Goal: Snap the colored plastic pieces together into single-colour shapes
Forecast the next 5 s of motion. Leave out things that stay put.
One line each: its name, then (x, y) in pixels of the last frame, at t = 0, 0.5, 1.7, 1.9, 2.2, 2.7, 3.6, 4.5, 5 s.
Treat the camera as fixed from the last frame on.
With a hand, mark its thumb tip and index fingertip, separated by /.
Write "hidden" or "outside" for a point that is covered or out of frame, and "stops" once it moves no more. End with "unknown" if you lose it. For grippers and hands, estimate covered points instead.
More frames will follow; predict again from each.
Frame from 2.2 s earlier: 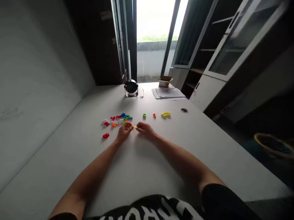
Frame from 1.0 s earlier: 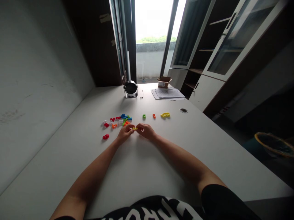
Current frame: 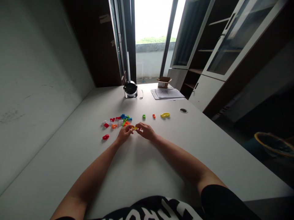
yellow plastic piece: (135, 128) (134, 127) (135, 127) (135, 128) (139, 123) (165, 112) (166, 114) stops
right hand: (136, 130)/(136, 128) (137, 128)/(137, 129) (137, 128)/(139, 129) (136, 128)/(139, 128) (141, 124)/(141, 123) (167, 114)/(168, 113) (167, 116)/(168, 115) stops

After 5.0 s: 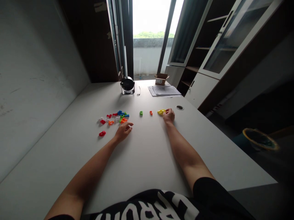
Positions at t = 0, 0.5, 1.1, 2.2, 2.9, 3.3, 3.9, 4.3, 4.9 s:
orange plastic piece: (125, 120) (125, 120) (125, 120) (125, 120) (127, 123) (130, 125) (131, 125) stops
green plastic piece: (121, 120) (121, 120) (121, 120) hidden hidden (124, 125) (124, 126) hidden hidden
left hand: (132, 129)/(134, 126) (132, 129)/(134, 126) (132, 129)/(134, 127) (126, 126)/(128, 124) (125, 126)/(127, 121) (126, 127)/(127, 123) (126, 127)/(127, 125) (128, 127)/(130, 125) (124, 125)/(126, 125)
right hand: (165, 113)/(166, 111) (164, 114)/(166, 113) (164, 114)/(166, 114) (162, 111)/(163, 112) (139, 122)/(139, 123) (135, 127)/(133, 124) (134, 127)/(132, 126) (135, 126)/(135, 125) (136, 125)/(135, 125)

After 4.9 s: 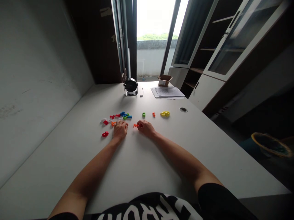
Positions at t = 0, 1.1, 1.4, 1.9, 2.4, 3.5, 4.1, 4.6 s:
left hand: (127, 126)/(129, 126) (132, 128)/(133, 126) stops

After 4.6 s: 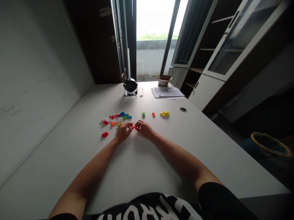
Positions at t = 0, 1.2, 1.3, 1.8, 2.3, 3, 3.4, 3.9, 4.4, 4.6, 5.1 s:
orange plastic piece: (134, 127) (135, 127) (135, 126) (136, 128) (142, 125) (151, 119) (151, 117) (151, 116) stops
right hand: (136, 129)/(136, 128) (136, 128)/(137, 128) (137, 127)/(137, 127) (138, 128)/(137, 128) (147, 123)/(144, 125) (150, 119)/(149, 119) (154, 117)/(154, 114) (153, 117)/(153, 117) (152, 117)/(153, 116) (153, 116)/(154, 116) (153, 116)/(154, 112)

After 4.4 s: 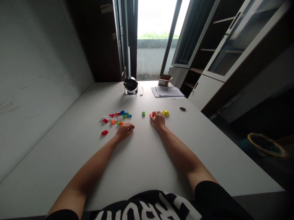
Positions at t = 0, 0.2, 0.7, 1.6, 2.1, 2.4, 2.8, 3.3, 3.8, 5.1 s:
left hand: (132, 129)/(134, 129) (132, 129)/(134, 129) (132, 129)/(134, 129) (133, 129)/(135, 129) (133, 129)/(135, 129) (133, 129)/(135, 129) (133, 129)/(135, 129) (133, 129)/(135, 130) (133, 129)/(135, 129) (117, 122)/(117, 119)

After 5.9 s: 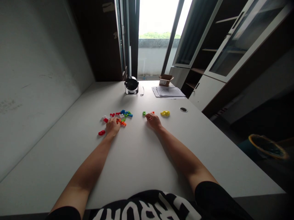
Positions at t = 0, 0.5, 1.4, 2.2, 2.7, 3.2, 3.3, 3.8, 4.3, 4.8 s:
orange plastic piece: (118, 121) (119, 120) (131, 123) (132, 124) stops
left hand: (119, 122)/(119, 120) (119, 121)/(118, 120) (129, 125)/(131, 124) (132, 125)/(132, 123) stops
right hand: (147, 117)/(145, 118) (146, 118)/(143, 118) (135, 125)/(134, 123) (134, 125)/(133, 123) (135, 125)/(134, 124) (136, 125)/(135, 124) (136, 124)/(135, 124) (135, 125)/(134, 123) (136, 125)/(135, 124) (136, 126)/(135, 125)

